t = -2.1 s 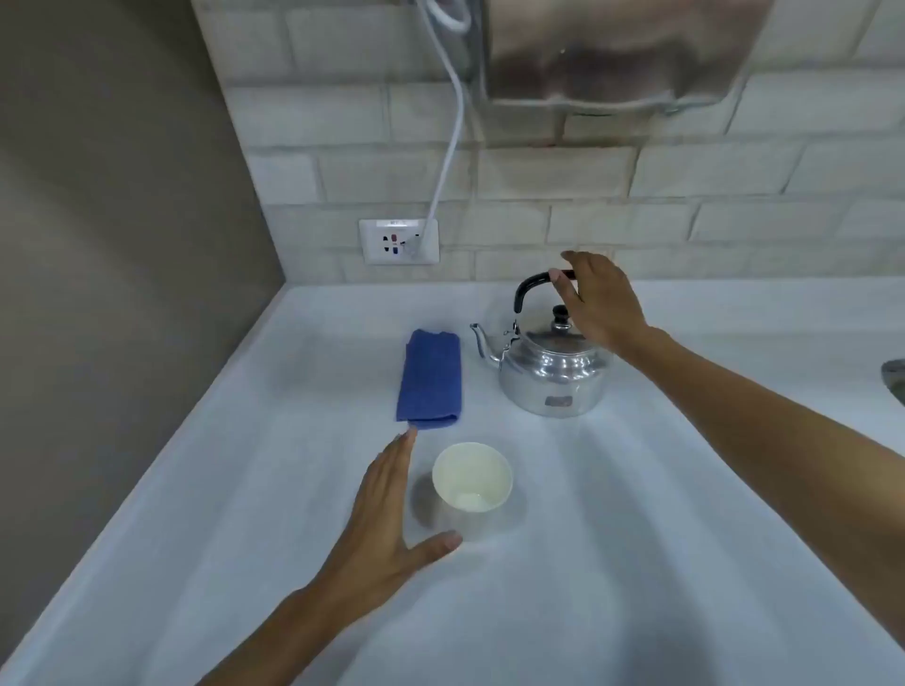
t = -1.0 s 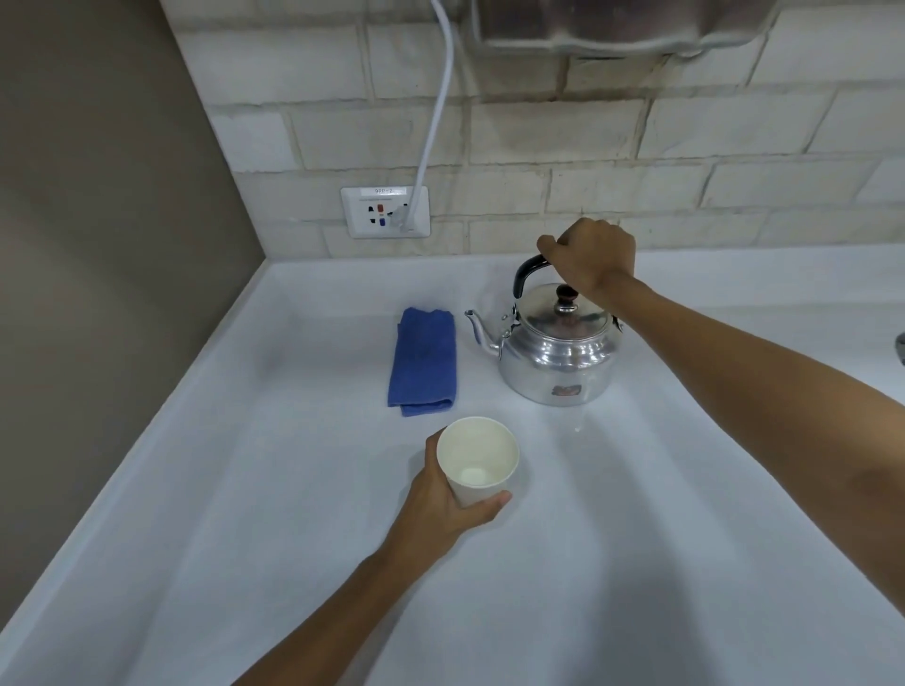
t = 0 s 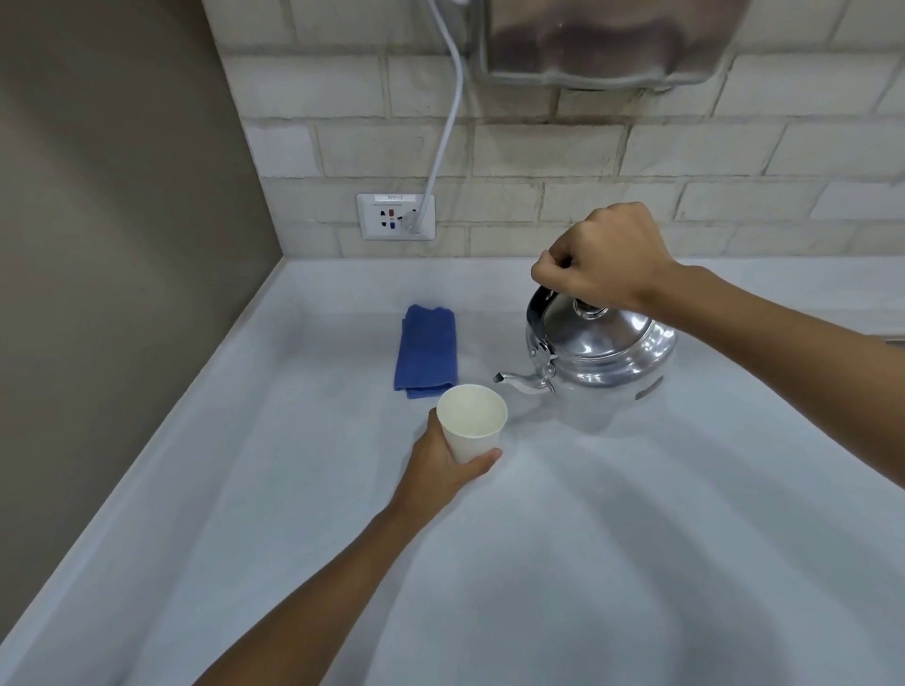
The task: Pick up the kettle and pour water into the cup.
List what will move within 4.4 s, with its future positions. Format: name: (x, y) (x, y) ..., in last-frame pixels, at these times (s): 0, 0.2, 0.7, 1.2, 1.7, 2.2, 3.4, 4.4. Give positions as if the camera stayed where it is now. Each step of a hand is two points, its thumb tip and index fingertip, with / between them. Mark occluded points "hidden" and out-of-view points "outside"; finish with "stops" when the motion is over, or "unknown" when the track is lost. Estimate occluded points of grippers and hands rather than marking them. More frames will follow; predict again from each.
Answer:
silver kettle with black handle: (601, 347) (596, 346) (583, 339) (586, 331) (594, 323) (598, 318) (608, 310) (594, 351)
right hand: (559, 254)/(591, 259) (548, 260)/(582, 268) (531, 262)/(566, 273) (532, 253)/(566, 267) (537, 245)/(575, 259) (542, 239)/(579, 255) (548, 231)/(586, 245) (570, 246)/(604, 272)

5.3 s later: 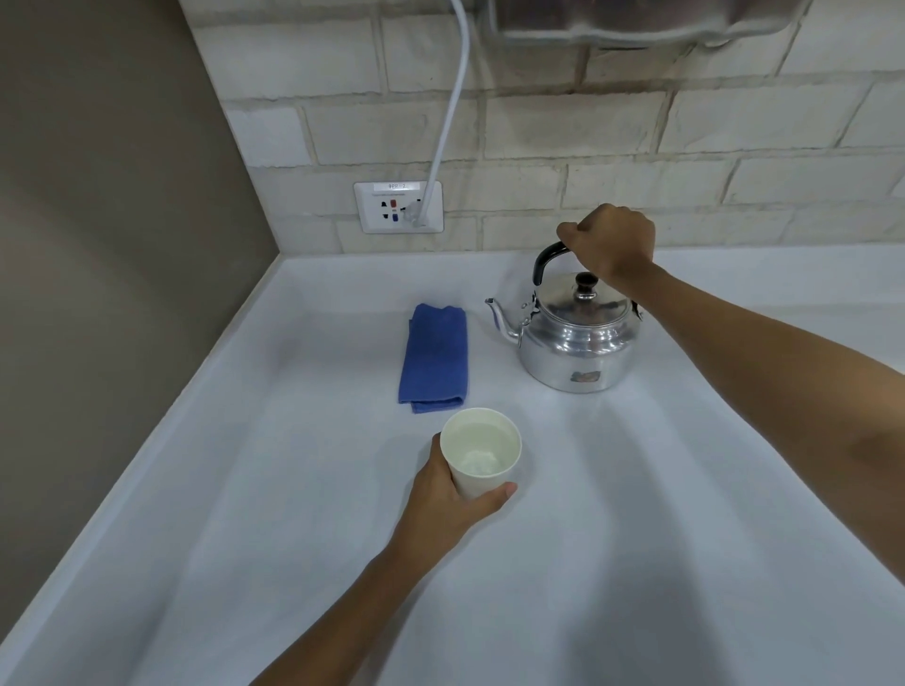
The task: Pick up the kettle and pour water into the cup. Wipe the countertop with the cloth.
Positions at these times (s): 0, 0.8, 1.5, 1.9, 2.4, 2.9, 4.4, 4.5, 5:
folded blue cloth: (434, 356) (434, 356) (445, 355) (463, 391) (408, 413) (368, 503) (487, 651) stops
left hand: (514, 487)/(468, 426) (403, 483)/(391, 412) (448, 341)/(434, 318) (478, 401)/(476, 386) (426, 402)/(422, 368) (383, 480)/(374, 437) (429, 573)/(430, 512) (382, 528)/(372, 476) (385, 513)/(362, 465)
right hand: (573, 233)/(598, 247) (557, 427)/(578, 388) (552, 454)/(574, 409) (552, 454)/(573, 408) (552, 456)/(572, 413) (553, 457)/(574, 415) (558, 472)/(575, 428) (529, 510)/(546, 456) (459, 630)/(467, 568)

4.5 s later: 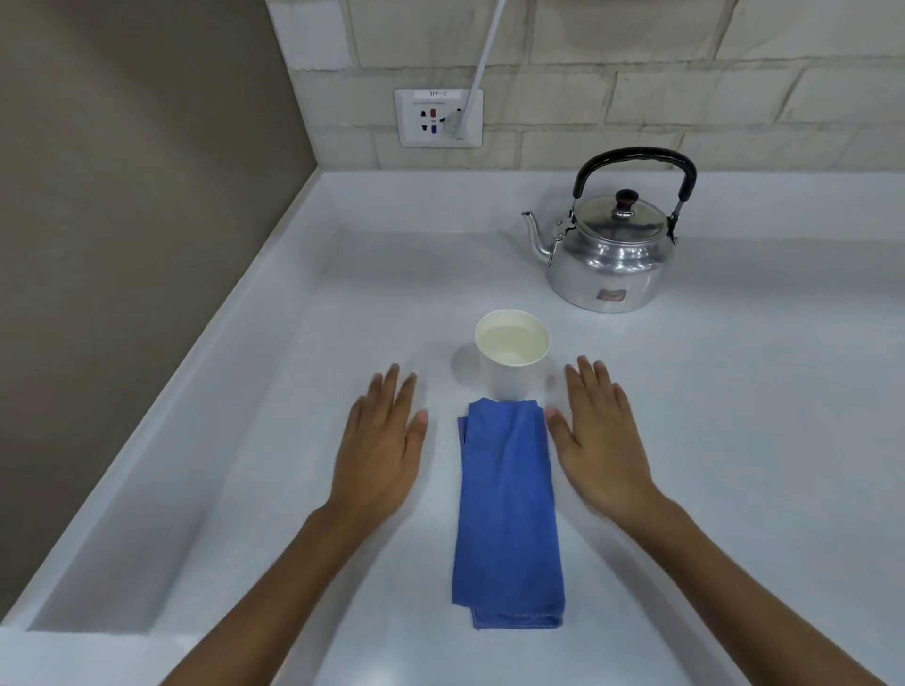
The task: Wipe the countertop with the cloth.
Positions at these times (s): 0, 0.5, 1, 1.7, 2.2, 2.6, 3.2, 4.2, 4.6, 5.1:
folded blue cloth: (508, 511) (511, 514) (613, 430) (628, 392) (581, 382) (673, 386) (652, 441) (582, 497) (553, 510) (433, 427)
left hand: (418, 410)/(409, 367) (419, 402)/(398, 362) (421, 400)/(399, 363) (426, 404)/(400, 367) (421, 400)/(399, 363) (425, 403)/(402, 364) (418, 403)/(396, 363) (615, 473)/(588, 411) (577, 505)/(551, 449) (450, 401)/(430, 358)
right hand: (552, 402)/(571, 359) (486, 488)/(493, 447) (577, 409)/(590, 366) (596, 378)/(603, 336) (550, 372)/(537, 333) (652, 368)/(649, 330) (635, 419)/(632, 374) (620, 385)/(628, 350) stops

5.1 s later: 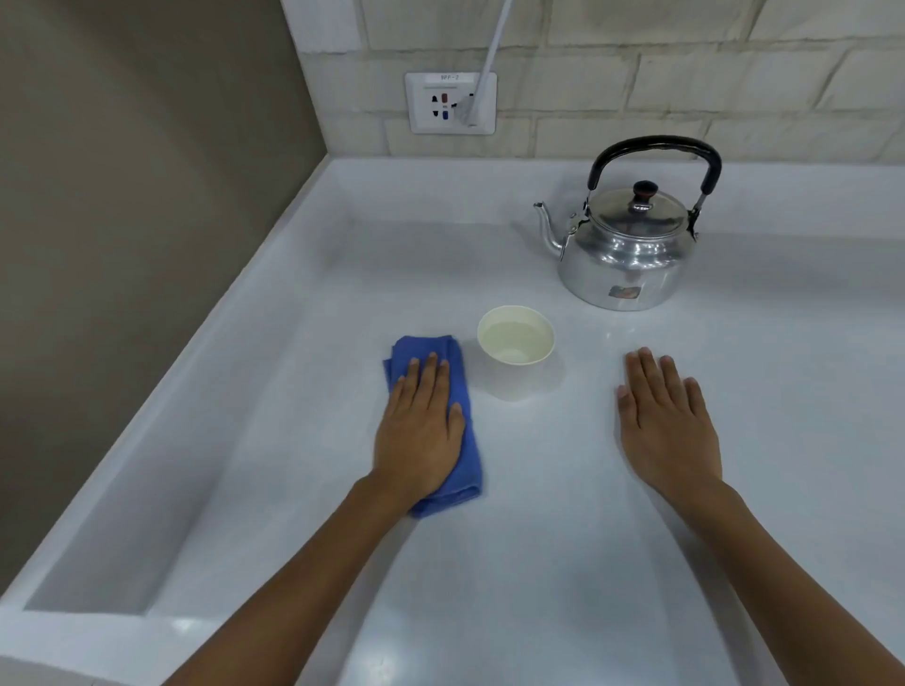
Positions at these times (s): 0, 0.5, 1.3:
folded blue cloth: (434, 423) (399, 375) (473, 289)
left hand: (451, 398)/(433, 352) (416, 360)/(412, 319) (492, 281)/(497, 252)

